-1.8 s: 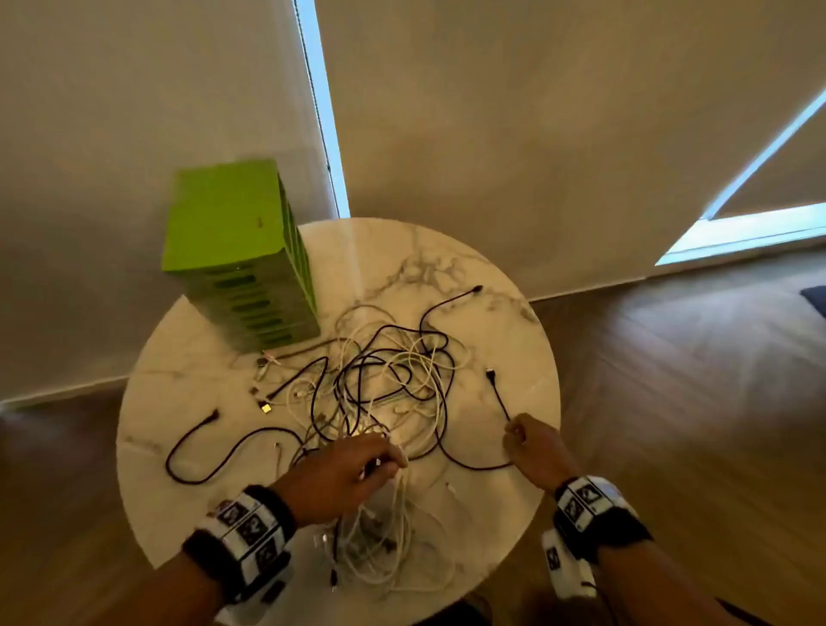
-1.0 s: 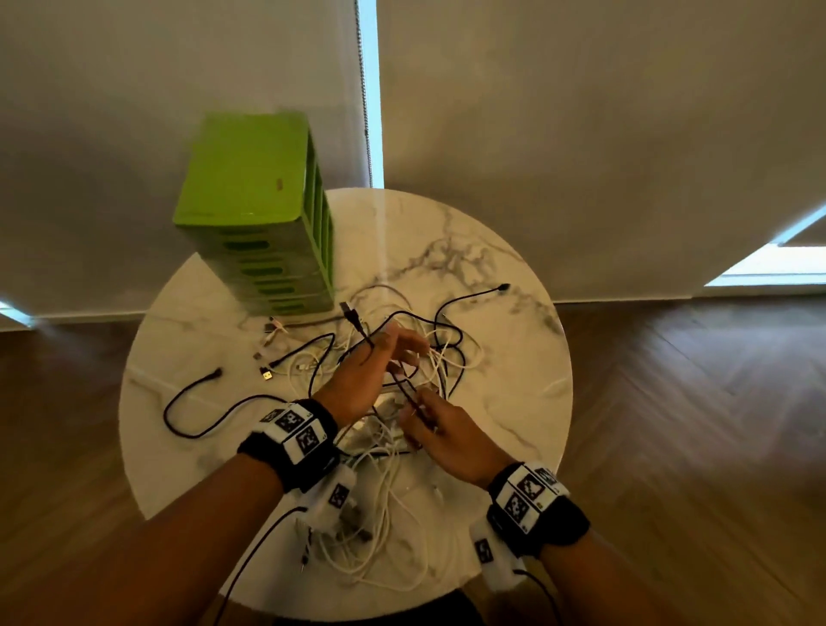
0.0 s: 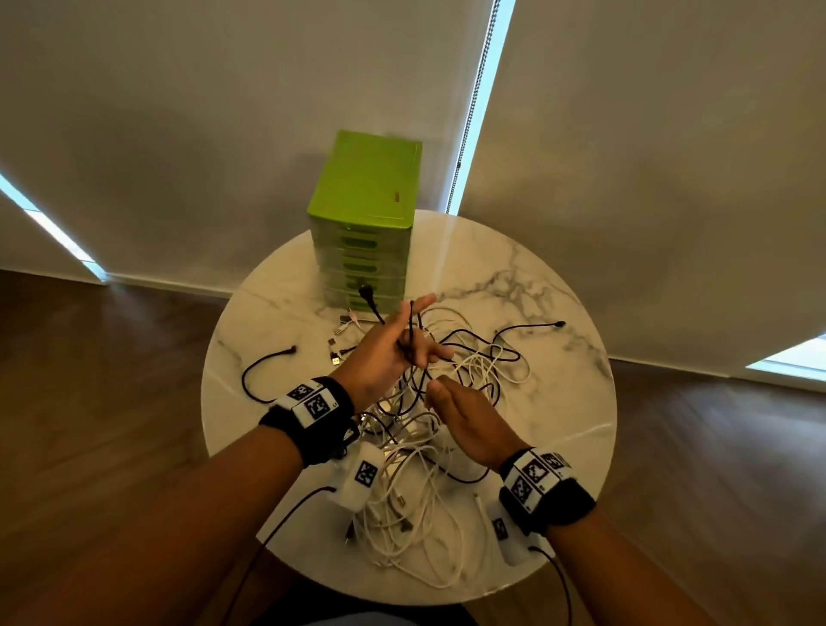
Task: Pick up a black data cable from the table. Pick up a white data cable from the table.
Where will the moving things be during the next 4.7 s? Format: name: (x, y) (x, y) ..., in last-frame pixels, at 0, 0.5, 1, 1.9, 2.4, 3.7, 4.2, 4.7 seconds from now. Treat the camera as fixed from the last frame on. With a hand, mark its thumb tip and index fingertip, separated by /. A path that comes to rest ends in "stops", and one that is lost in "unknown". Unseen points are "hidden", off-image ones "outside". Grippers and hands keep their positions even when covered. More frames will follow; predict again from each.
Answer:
black data cable: (416, 361) (399, 377) (442, 369) (435, 356) (467, 358) (457, 434) (485, 386) (424, 401)
left hand: (403, 304)/(437, 300) (348, 278)/(368, 261) (410, 327)/(421, 373) (408, 312)/(427, 353) (479, 356)/(482, 368) (471, 355)/(486, 388) (442, 317)/(458, 343) (434, 312)/(447, 328)
right hand: (433, 383)/(430, 408) (459, 378)/(456, 392) (476, 360)/(488, 388) (457, 362)/(467, 391) (496, 399)/(496, 409) (458, 502)/(466, 422) (533, 420)/(538, 444) (424, 448)/(416, 434)

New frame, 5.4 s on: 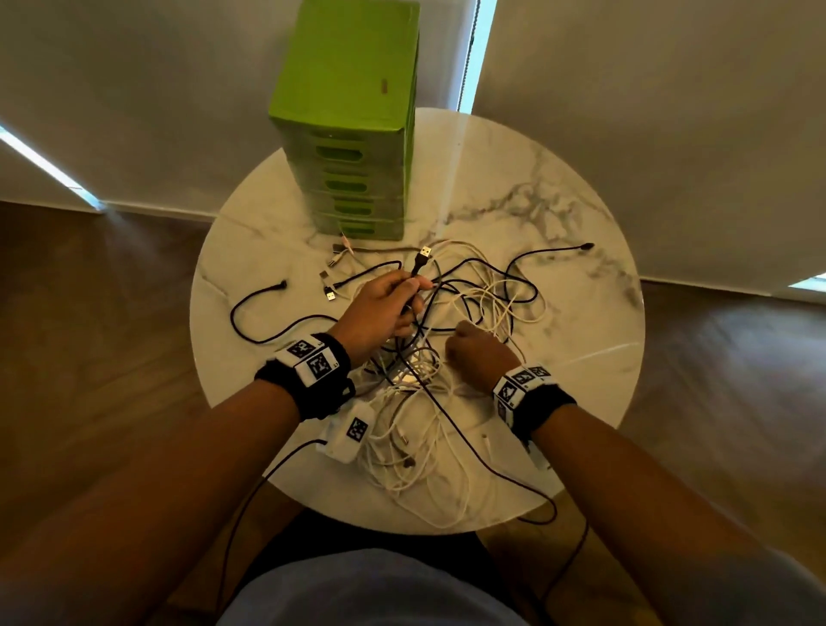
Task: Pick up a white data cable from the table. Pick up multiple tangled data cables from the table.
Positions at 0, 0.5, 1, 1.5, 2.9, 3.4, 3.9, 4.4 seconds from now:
black data cable: (443, 413) (451, 410) (432, 421) (425, 425) (430, 406) (355, 410) (366, 429) (343, 435)
white data cable: (452, 338) (457, 302) (463, 302) (443, 303) (408, 309) (393, 302) (370, 321) (391, 307)
left hand: (411, 281)/(429, 288) (408, 270)/(426, 279) (411, 286)/(429, 296) (436, 310)/(442, 294) (396, 254)/(412, 279) (349, 225)/(328, 259) (366, 241)/(380, 281) (341, 228)/(355, 272)
right hand: (454, 355)/(452, 355) (482, 298)/(458, 307) (481, 302)/(479, 297) (452, 286)/(454, 275) (432, 316)/(436, 336) (457, 315)/(464, 343) (404, 318)/(405, 368) (446, 300)/(446, 333)

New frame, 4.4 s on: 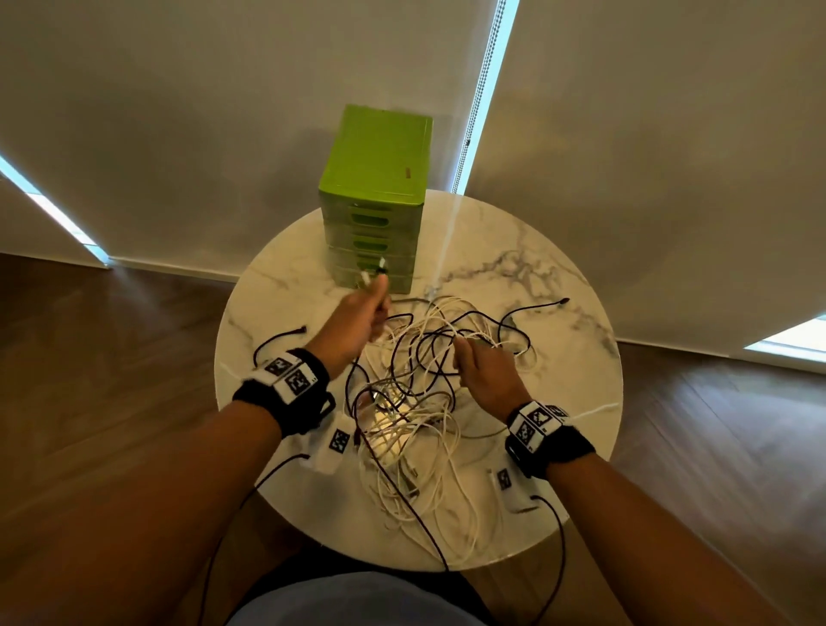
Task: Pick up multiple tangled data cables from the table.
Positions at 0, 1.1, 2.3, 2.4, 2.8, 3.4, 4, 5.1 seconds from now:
black data cable: (372, 452) (378, 429) (390, 439) (395, 439) (449, 462) (452, 483) (456, 448) (504, 424)
white data cable: (426, 332) (412, 320) (430, 332) (445, 324) (511, 347) (497, 404) (506, 368) (501, 399)
left hand: (377, 274)/(387, 310) (374, 244)/(383, 266) (400, 274)/(397, 300) (412, 269)/(409, 290) (498, 298)/(500, 329) (504, 350)/(507, 384) (473, 309)/(488, 340) (494, 327)/(498, 366)
right hand: (458, 337)/(456, 367) (449, 339)/(455, 362) (476, 349)/(457, 335) (500, 355)/(480, 337) (525, 365)/(522, 372) (492, 451)/(497, 405) (509, 440)/(518, 387) (474, 443)/(501, 456)

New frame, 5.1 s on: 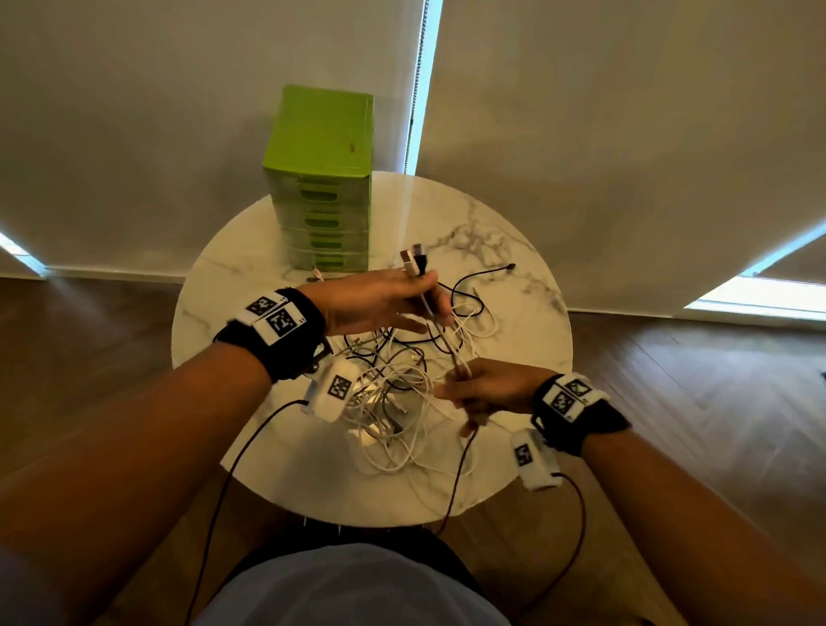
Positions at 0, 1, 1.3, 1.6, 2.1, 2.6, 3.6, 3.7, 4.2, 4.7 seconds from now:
black data cable: (456, 368) (382, 395) (390, 408) (412, 419) (417, 409) (404, 387) (393, 377) (372, 371) (346, 416) (359, 382)
white data cable: (452, 346) (373, 387) (379, 406) (409, 404) (417, 401) (403, 375) (375, 347) (370, 353) (365, 416) (351, 358)
white data cable: (394, 419) (394, 419) (396, 393) (427, 346) (399, 328) (373, 317) (354, 308) (353, 308) (369, 291) (349, 311)
left hand: (437, 276)/(445, 312) (350, 294)/(344, 327) (340, 303)/(334, 333) (351, 292)/(345, 323) (386, 286)/(383, 301) (356, 271)/(357, 287) (306, 238)/(330, 259) (278, 221)/(299, 246) (355, 265)/(366, 308) (274, 216)/(306, 202)
right hand: (432, 393)/(457, 402) (397, 397)/(405, 401) (407, 400)/(410, 398) (433, 322)/(433, 325) (401, 311)/(408, 303) (386, 320)/(382, 330) (376, 328)/(391, 361) (394, 346)/(399, 376) (381, 282)/(392, 313) (384, 351)/(395, 389)

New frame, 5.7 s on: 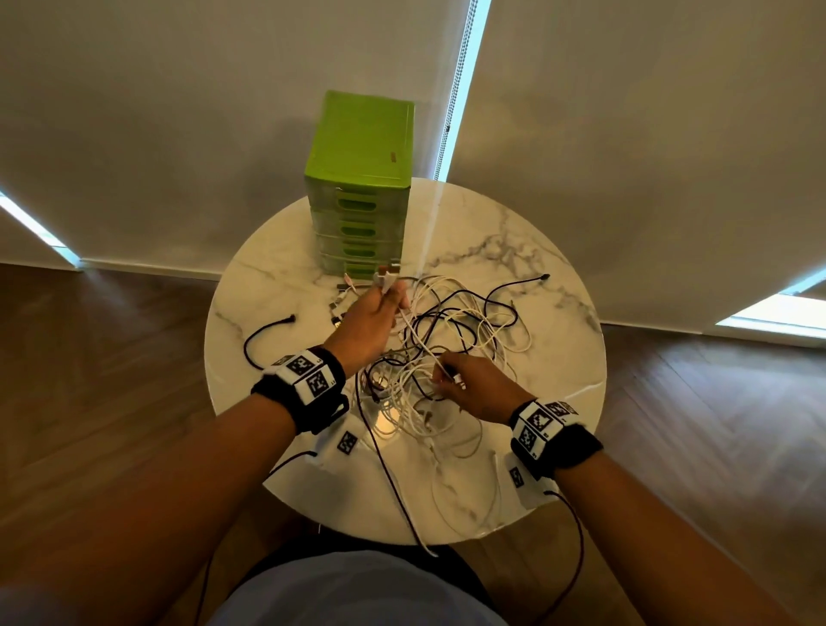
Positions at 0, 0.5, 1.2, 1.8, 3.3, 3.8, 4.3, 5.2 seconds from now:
black data cable: (374, 439) (373, 416) (371, 480) (361, 448) (437, 469) (475, 425) (467, 428) (455, 416)
white data cable: (390, 432) (385, 436) (385, 493) (372, 463) (457, 469) (458, 489) (467, 448) (461, 417)
white data cable: (423, 346) (418, 331) (424, 354) (416, 339) (558, 328) (550, 397) (575, 360) (536, 387)
left hand: (399, 277)/(408, 306) (373, 255)/(385, 284) (444, 312)/(444, 315) (392, 292)/(394, 296) (565, 304)/(546, 312) (557, 337)/(563, 354) (527, 308)/(535, 333) (487, 269)/(494, 301)
right hand: (438, 386)/(440, 385) (456, 375)/(451, 378) (427, 353)/(433, 368) (459, 370)/(437, 357) (555, 339)/(536, 334) (547, 439)/(554, 404) (588, 391)/(579, 401) (526, 408)/(528, 384)

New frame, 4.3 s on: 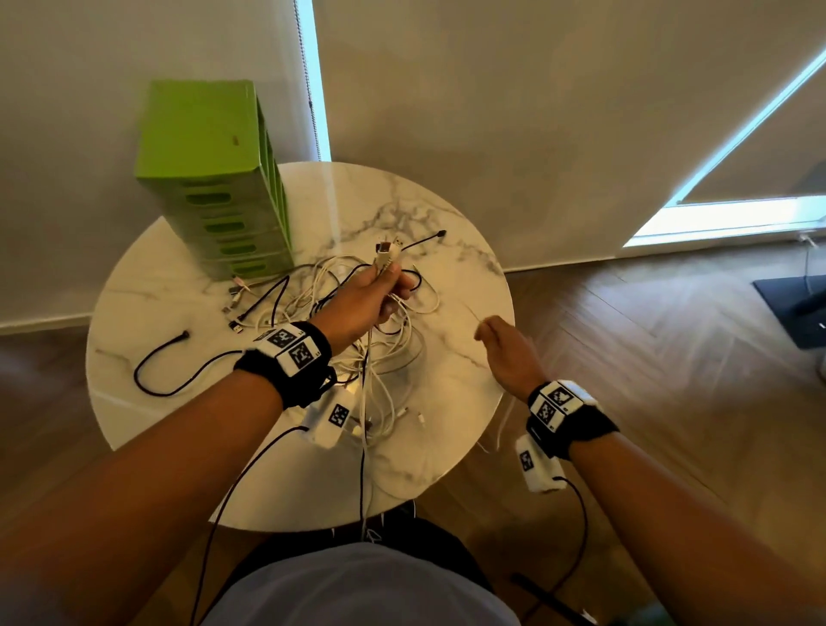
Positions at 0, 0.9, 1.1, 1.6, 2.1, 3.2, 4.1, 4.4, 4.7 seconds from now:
black data cable: (364, 394) (340, 385) (350, 384) (425, 376) (403, 339) (399, 317) (392, 355) (335, 351) (328, 365)
white data cable: (368, 413) (346, 384) (346, 372) (381, 317) (394, 333) (395, 306) (355, 333) (299, 323) (316, 348)
white data cable: (458, 303) (412, 336) (355, 330) (376, 312) (395, 320) (396, 292) (344, 337) (293, 305) (326, 338)
black data cable: (413, 274) (413, 274) (413, 274) (413, 274) (413, 274) (380, 249) (328, 290) (326, 278) (317, 233)
left hand: (394, 263)/(410, 285) (338, 232)/(351, 262) (340, 225)/(368, 254) (311, 245)/(334, 276) (355, 217)/(364, 220) (322, 217)/(333, 236) (257, 238)/(279, 254) (153, 202)/(180, 218) (254, 229)/(272, 259)
right hand: (482, 329)/(477, 341) (429, 360)/(432, 338) (349, 347)/(348, 299) (388, 333)/(418, 343) (424, 407)/(436, 379) (376, 198)/(369, 206) (342, 299)/(358, 319) (375, 287)/(381, 306) (330, 232)/(344, 259)

